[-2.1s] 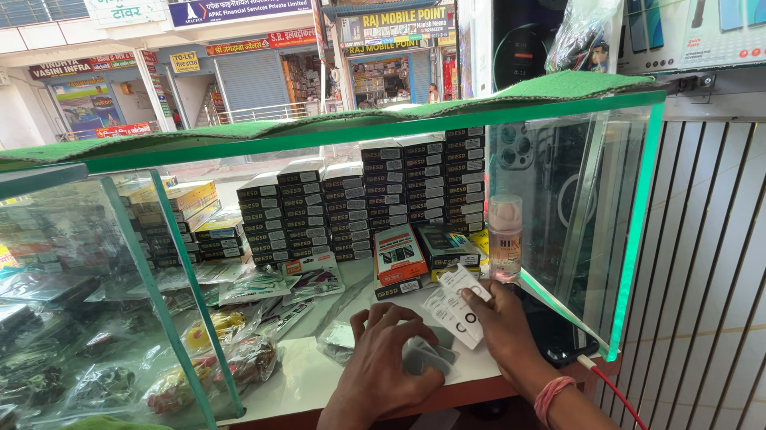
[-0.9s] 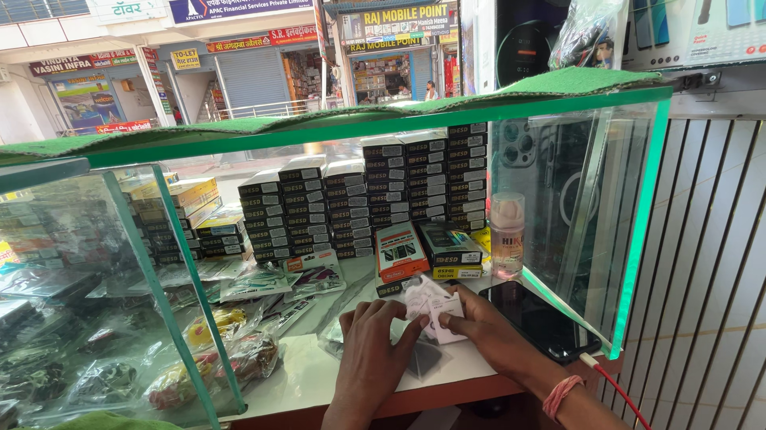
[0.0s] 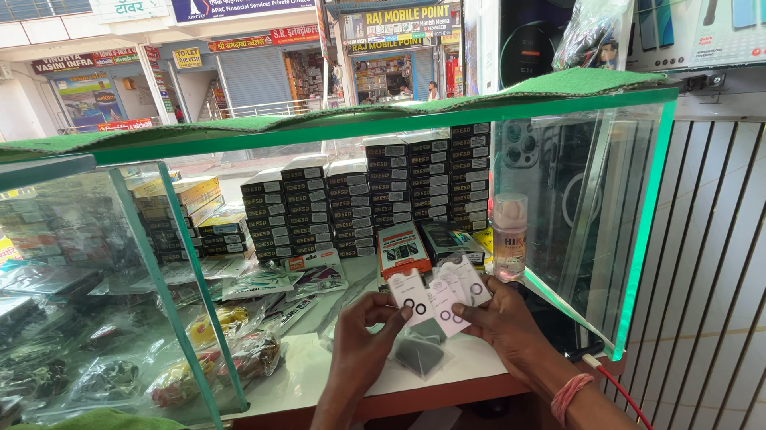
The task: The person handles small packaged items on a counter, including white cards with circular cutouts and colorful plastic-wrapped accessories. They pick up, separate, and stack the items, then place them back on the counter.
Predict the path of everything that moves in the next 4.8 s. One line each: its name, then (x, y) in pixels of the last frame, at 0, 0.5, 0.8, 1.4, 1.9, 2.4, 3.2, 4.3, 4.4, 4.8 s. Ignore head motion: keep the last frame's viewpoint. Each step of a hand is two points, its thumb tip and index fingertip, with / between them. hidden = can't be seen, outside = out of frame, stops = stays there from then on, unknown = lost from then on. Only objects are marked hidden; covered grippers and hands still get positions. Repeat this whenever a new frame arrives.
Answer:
stack of white lens protector cards: (445, 297) (443, 303) (437, 298) (437, 305) (439, 299) (432, 306) (422, 304) (437, 320) (442, 307) (471, 299)
left hand: (410, 311)/(403, 306) (423, 329)/(417, 324) (403, 313)/(403, 309) (417, 324)/(416, 325) (408, 315)/(410, 307) (417, 319)/(418, 316) (412, 313)/(413, 310) (426, 329)/(431, 304) (409, 323)/(407, 286) (352, 319)/(354, 298)
right hand: (455, 308)/(461, 282) (444, 316)/(448, 287) (452, 306)/(449, 284) (445, 314)/(441, 290) (454, 310)/(449, 283) (443, 317)/(435, 294) (442, 312)/(429, 305) (433, 329)/(424, 297) (437, 319)/(422, 301) (458, 305)/(449, 301)

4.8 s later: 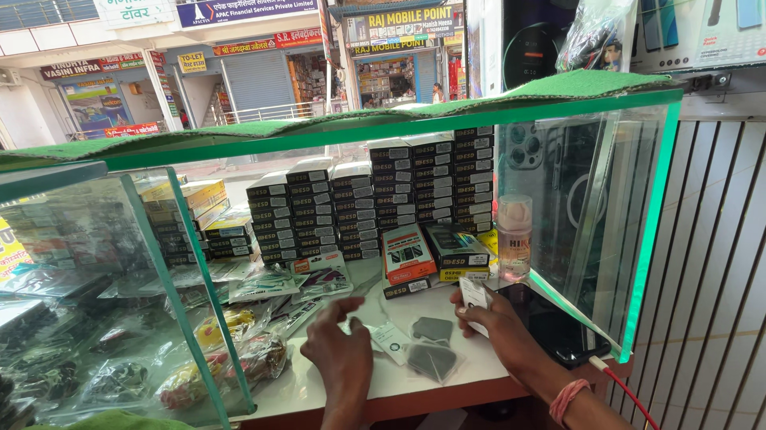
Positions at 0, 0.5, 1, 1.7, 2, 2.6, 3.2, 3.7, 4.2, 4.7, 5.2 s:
stack of white lens protector cards: (475, 303) (475, 308) (475, 318) (466, 323) (472, 325) (476, 323) (477, 329) (469, 326) (471, 326) (477, 327) (478, 329)
white card with two lens rings: (389, 342) (388, 343) (400, 305) (459, 316) (467, 318) (472, 316) (473, 324) hidden hidden hidden hidden
white card with two lens rings: hidden hidden hidden hidden (354, 329) (354, 318) (420, 313) (463, 331) (468, 326) stops
white card with three lens rings: hidden hidden hidden hidden hidden hidden hidden hidden (357, 331) (372, 332) (418, 310)
left hand: (356, 324)/(357, 302) (391, 341)/(378, 322) (379, 298)/(390, 282) (364, 304)/(368, 291) (367, 337)/(331, 330) (363, 321)/(342, 292) (392, 307)/(400, 288) (436, 315)/(431, 307) (366, 338)/(332, 338) (368, 323)/(349, 315) (394, 300)/(400, 293)
right hand: (462, 309)/(453, 305) (467, 283)/(453, 286) (451, 296)/(440, 299) (454, 309)/(435, 299) (460, 313)/(440, 294) (453, 318)/(439, 301) (464, 284)/(436, 296) (448, 318)/(433, 296) (457, 321)/(436, 294) (460, 312)/(439, 297) (464, 284)/(442, 308)

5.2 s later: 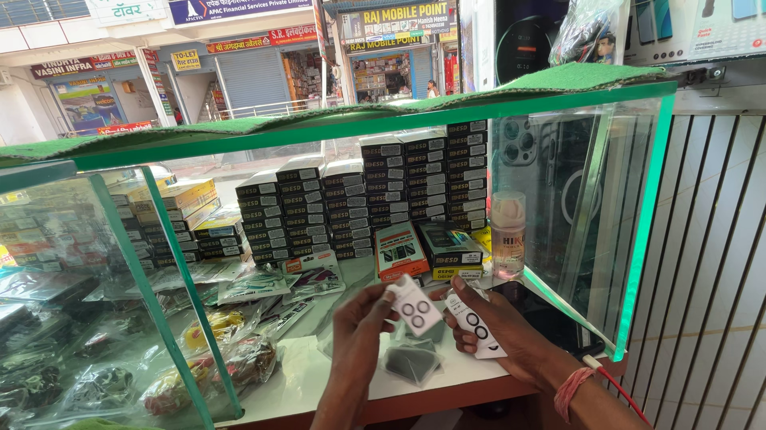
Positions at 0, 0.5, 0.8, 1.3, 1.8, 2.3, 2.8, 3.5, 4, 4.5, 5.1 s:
white card with three lens rings: (414, 306) (461, 329) (470, 320) (474, 328) (473, 328) (475, 328) (474, 327) (470, 326) stops
grey lens protector in clear sleeve: (410, 362) (410, 362) (410, 362) (410, 362) (410, 362) (410, 353) (415, 349) (427, 340) (417, 331) (421, 323) (414, 320)
grey lens protector in clear sleeve: (429, 334) (429, 334) (429, 334) (429, 334) (429, 334) (429, 334) (429, 334) (429, 335) (418, 328) (423, 316) (415, 311)
left hand: (389, 296)/(396, 289) (442, 313)/(443, 300) (434, 315)/(431, 293) (349, 331)/(338, 315) (359, 347)/(326, 344) (406, 373)/(413, 331) (417, 374)/(409, 334) (422, 360)/(420, 321) (412, 349)/(406, 321) (414, 323)/(422, 307) (402, 309)/(385, 281)
right hand: (460, 279)/(438, 304) (461, 281)/(441, 318) (443, 306)/(439, 308) (455, 314)/(435, 293) (445, 310)/(433, 296) (448, 308)/(434, 295) (449, 307)/(436, 293) (447, 304)/(437, 294) (437, 296)/(441, 305) (428, 296)/(429, 311) (432, 317)/(440, 309)

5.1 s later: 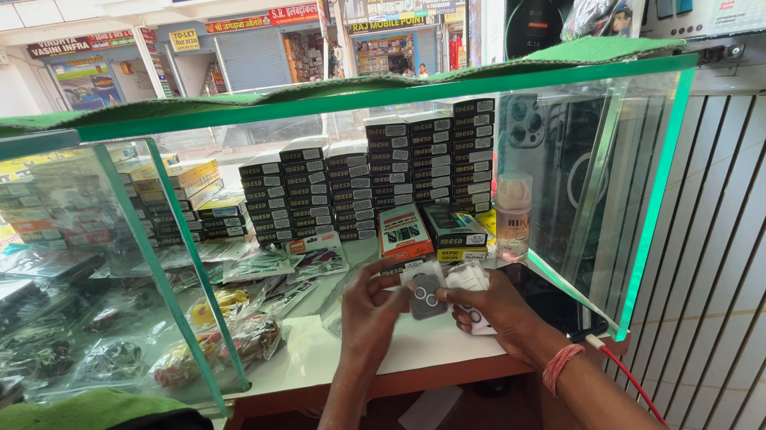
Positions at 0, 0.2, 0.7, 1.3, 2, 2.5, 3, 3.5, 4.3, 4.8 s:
stack of white lens protector cards: (473, 299) (478, 297) (452, 298) (454, 298) (440, 295) (453, 289) (452, 292) (468, 293) (465, 291) (461, 303)
grey lens protector in clear sleeve: (425, 293) (426, 295) (442, 302) (451, 304) hidden hidden hidden hidden hidden hidden
grey lens protector in clear sleeve: (334, 322) (334, 322) (334, 322) (334, 322) (353, 320) (378, 305) (409, 299) (402, 299) (403, 289) (458, 295)
left hand: (409, 288)/(391, 260) (423, 295)/(413, 265) (433, 300)/(427, 277) (408, 300)/(405, 280) (364, 333)/(323, 316) (371, 311)/(374, 305) (378, 306)/(383, 278) (395, 307)/(394, 298) (397, 301)/(398, 287) (430, 301)/(432, 280)
right hand: (439, 296)/(446, 289) (441, 291)/(447, 290) (425, 283)/(422, 287) (427, 283)/(423, 278) (439, 320)/(417, 298) (426, 287)/(426, 286) (422, 304)/(423, 284) (445, 287)/(438, 271) (447, 300)/(433, 270) (463, 312)/(415, 272)

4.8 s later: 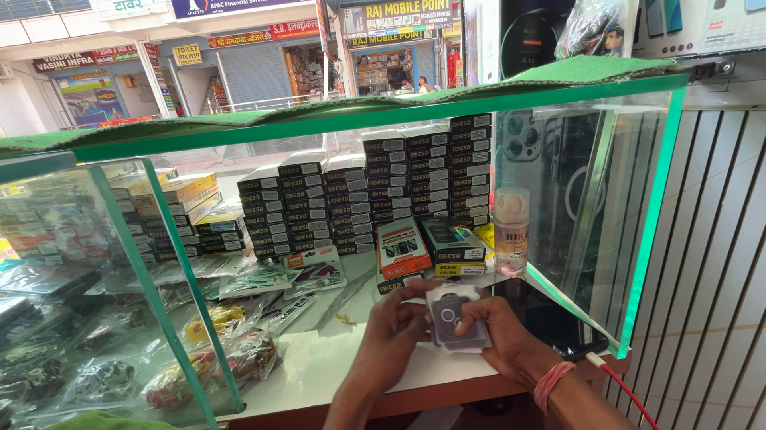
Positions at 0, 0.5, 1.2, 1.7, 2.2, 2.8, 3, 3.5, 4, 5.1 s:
stack of white lens protector cards: (458, 318) (443, 312) (427, 307) (424, 310) (423, 296) (426, 296) (427, 292) (425, 295) (434, 287) (418, 328)
grey lens protector in clear sleeve: (454, 318) (441, 314) (426, 315) (427, 314) (428, 299) (431, 299) (433, 296) (432, 299) (440, 291) (421, 329)
yellow rubber band: (346, 319) (346, 319) (346, 319) (346, 319) (346, 319) (346, 319) (357, 319) (404, 324) (390, 315) (416, 301)
left hand: (428, 315)/(430, 294) (439, 326)/(429, 291) (411, 333)/(400, 275) (423, 326)/(418, 283) (412, 305)/(400, 282) (347, 321)/(335, 322) (357, 314)/(352, 311) (415, 320)/(414, 322) (362, 303)/(374, 310) (423, 306)/(411, 273)
right hand: (461, 327)/(413, 286) (448, 322)/(431, 283) (436, 322)/(423, 292) (432, 329)/(417, 293) (425, 306)/(417, 299) (429, 304)/(426, 288) (433, 299)/(425, 286) (433, 301)/(422, 297) (442, 290)/(428, 295) (422, 329)/(415, 332)

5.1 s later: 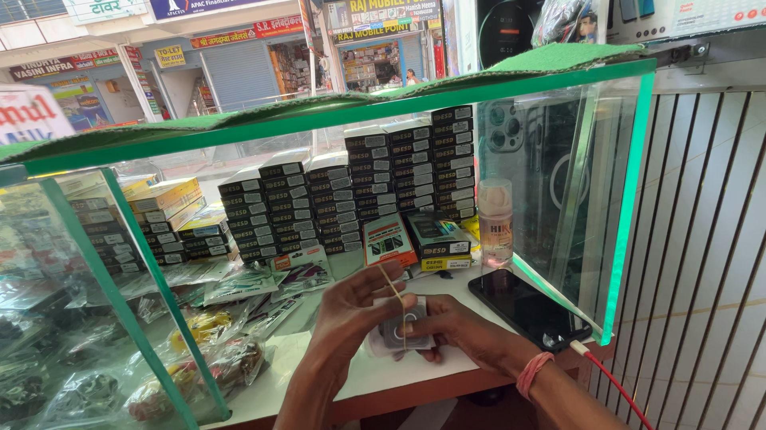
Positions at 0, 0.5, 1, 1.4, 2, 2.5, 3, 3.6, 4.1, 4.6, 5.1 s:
stack of white lens protector cards: (402, 325) (429, 274) (450, 268) (440, 278) (426, 304) (421, 317) (416, 305) (332, 300) (334, 298) stops
grey lens protector in clear sleeve: (403, 326) (436, 279) (457, 271) (446, 279) hidden hidden hidden hidden hidden hidden hidden
yellow rubber band: (397, 299) (418, 302) (430, 322) (413, 299) (419, 297) (422, 312) (420, 296) hidden hidden hidden hidden
left hand: (405, 302)/(394, 270) (379, 318)/(393, 343) (400, 330)/(402, 347) (428, 299)/(412, 270) (403, 275)/(415, 310) (394, 289)/(395, 308) (417, 297)/(413, 297) (341, 301)/(327, 300) (330, 315)/(313, 296) (267, 294)/(245, 283) (235, 294)/(190, 296)
right hand: (405, 325)/(400, 328) (445, 275)/(431, 277) (463, 266)/(458, 267) (450, 272)/(442, 281) (434, 294)/(430, 308) (430, 302)/(417, 303) (433, 284)/(425, 303) (425, 290)/(417, 275) stops

